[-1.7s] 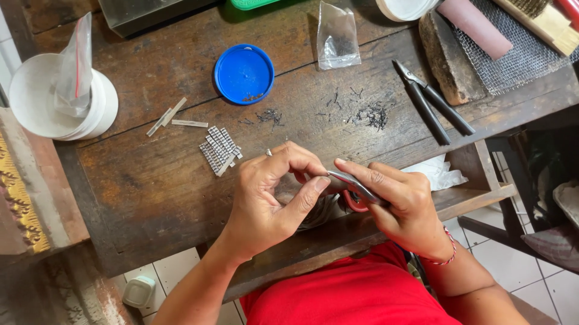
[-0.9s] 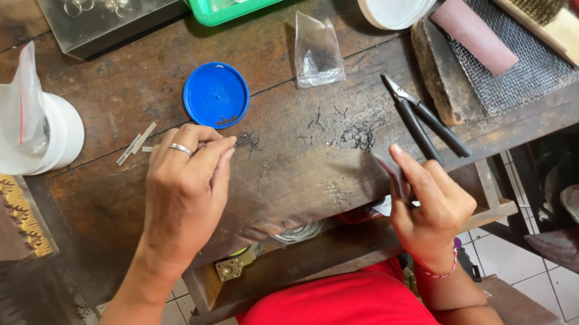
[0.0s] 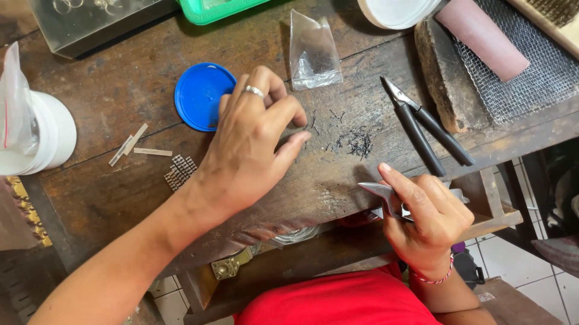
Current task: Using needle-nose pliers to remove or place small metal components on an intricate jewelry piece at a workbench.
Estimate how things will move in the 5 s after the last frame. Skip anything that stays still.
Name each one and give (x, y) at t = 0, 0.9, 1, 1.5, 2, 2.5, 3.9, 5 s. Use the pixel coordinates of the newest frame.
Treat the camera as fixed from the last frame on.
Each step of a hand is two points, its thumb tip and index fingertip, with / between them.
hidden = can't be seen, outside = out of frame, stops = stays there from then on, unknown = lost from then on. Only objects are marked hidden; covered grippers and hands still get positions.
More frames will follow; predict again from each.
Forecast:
needle-nose pliers with red handles: (386, 195) (371, 186) (369, 195) (327, 235) (330, 235) (324, 241) (405, 196) (391, 196)
left hand: (306, 139)/(295, 125) (255, 202)/(265, 193) (263, 206)/(265, 195) (273, 224)/(280, 221) (272, 236)/(278, 227) (280, 250)/(266, 252) (220, 151)/(226, 153) (277, 176)/(278, 178)
right hand: (403, 182)/(383, 168) (379, 186)/(366, 163) (361, 193)/(358, 173) (320, 236)/(298, 209) (319, 245)/(301, 223) (314, 251)/(294, 235) (397, 177)/(398, 164) (387, 188)/(385, 171)

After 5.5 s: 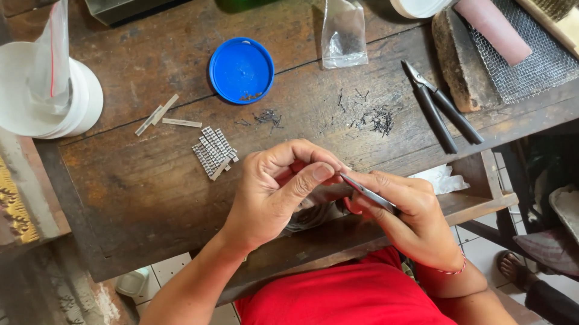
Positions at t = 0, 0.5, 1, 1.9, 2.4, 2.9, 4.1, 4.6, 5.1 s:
needle-nose pliers with red handles: (368, 193) (361, 202) (367, 197) (361, 176) (395, 163) (397, 164) (399, 165) (392, 173) (391, 172)
left hand: (327, 169)/(337, 171) (327, 178)/(335, 180) (330, 177)/(335, 181) (333, 164)/(330, 164) (257, 109)/(259, 112) (263, 114)/(261, 115) (288, 134)/(256, 104) (299, 111)/(335, 95) (306, 100)/(344, 103)
right hand: (358, 201)/(342, 177) (353, 212)/(328, 195) (354, 206)/(340, 194) (362, 182)/(361, 152) (406, 156)/(394, 136) (403, 154)/(394, 138) (408, 157)/(396, 138) (410, 166)/(397, 146) (408, 163)/(394, 146)

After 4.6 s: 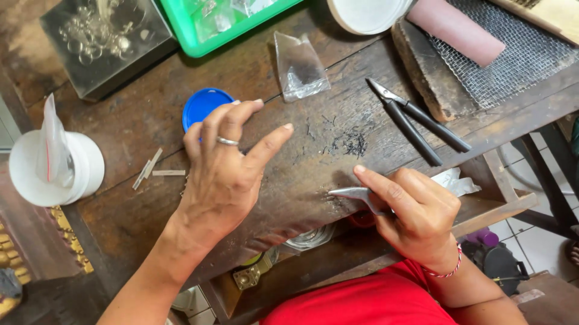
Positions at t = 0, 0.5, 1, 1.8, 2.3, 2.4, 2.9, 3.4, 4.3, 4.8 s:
needle-nose pliers with red handles: (363, 195) (360, 195) (366, 197) (358, 189) (329, 207) (326, 209) (326, 217) (320, 218) (326, 203) (320, 210)
left hand: (258, 149)/(287, 129) (266, 135)/(302, 133) (271, 143)/(303, 131) (281, 154)/(273, 159) (263, 221)/(243, 228) (263, 225)/(245, 232) (267, 231)/(260, 214) (277, 232)/(269, 230) (266, 211)/(258, 211) (270, 225)/(266, 243)
right hand: (383, 184)/(361, 168) (379, 183)/(359, 168) (386, 185)/(360, 170) (376, 180)/(350, 166) (349, 206)/(318, 182) (343, 210)/(313, 184) (332, 219)/(305, 200) (322, 218)/(304, 199) (335, 207)/(312, 181) (333, 217)/(307, 187)

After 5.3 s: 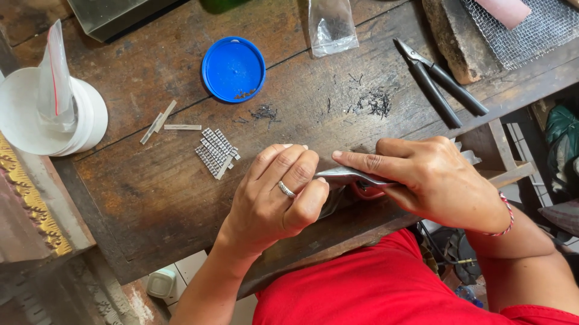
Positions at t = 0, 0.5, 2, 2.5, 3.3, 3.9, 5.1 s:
needle-nose pliers with red handles: (351, 175) (353, 167) (347, 163) (412, 146) (407, 160) stops
left hand: (312, 174)/(315, 189) (310, 171)/(319, 189) (312, 168)/(309, 172) (251, 121)/(253, 120) (343, 147)/(339, 93) (364, 137)/(370, 104) (359, 108)/(359, 97)
right hand: (368, 180)/(338, 155) (369, 174)/(339, 144) (365, 166)/(337, 145) (418, 136)/(406, 119) (419, 145)/(400, 134) stops

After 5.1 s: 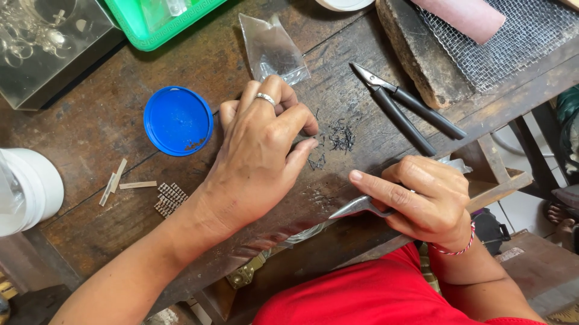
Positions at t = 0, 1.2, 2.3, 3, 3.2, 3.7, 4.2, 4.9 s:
needle-nose pliers with red handles: (362, 205) (353, 199) (332, 203) (316, 220) (314, 219) (308, 231) (312, 229) (313, 221)
left hand: (313, 146)/(309, 136) (319, 146)/(317, 144) (271, 230)/(261, 237) (255, 249)/(253, 264) (251, 252)/(250, 268) (251, 255)/(245, 276) (248, 260)/(245, 280) (252, 244)/(236, 233)
right hand: (374, 192)/(355, 174) (371, 175)/(346, 171) (337, 205)/(309, 181) (323, 229)/(287, 204) (324, 230)/(288, 202) (318, 237)/(281, 215) (324, 239)/(285, 212) (315, 231)/(284, 209)

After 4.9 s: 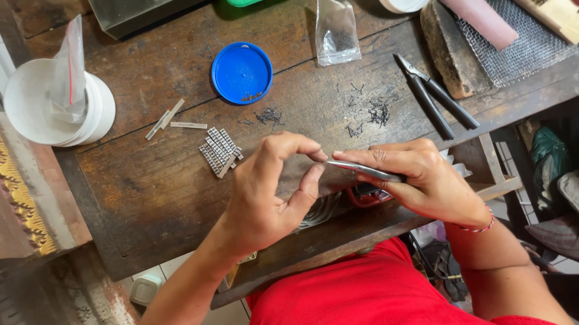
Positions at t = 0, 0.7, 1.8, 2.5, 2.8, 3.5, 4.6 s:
needle-nose pliers with red handles: (361, 169) (351, 176) (347, 173) (437, 163) (449, 176) (446, 174) (452, 174)
left hand: (318, 168)/(313, 149) (317, 179)/(317, 183) (316, 171)/(313, 169) (260, 114)/(269, 109) (321, 119)/(332, 91) (382, 138)/(390, 93) (428, 95)/(414, 120)
right hand: (360, 180)/(337, 155) (371, 180)/(335, 155) (355, 179)/(336, 153) (435, 149)/(435, 136) (453, 172)/(447, 145) (454, 166)/(446, 144) (462, 167)/(453, 143)

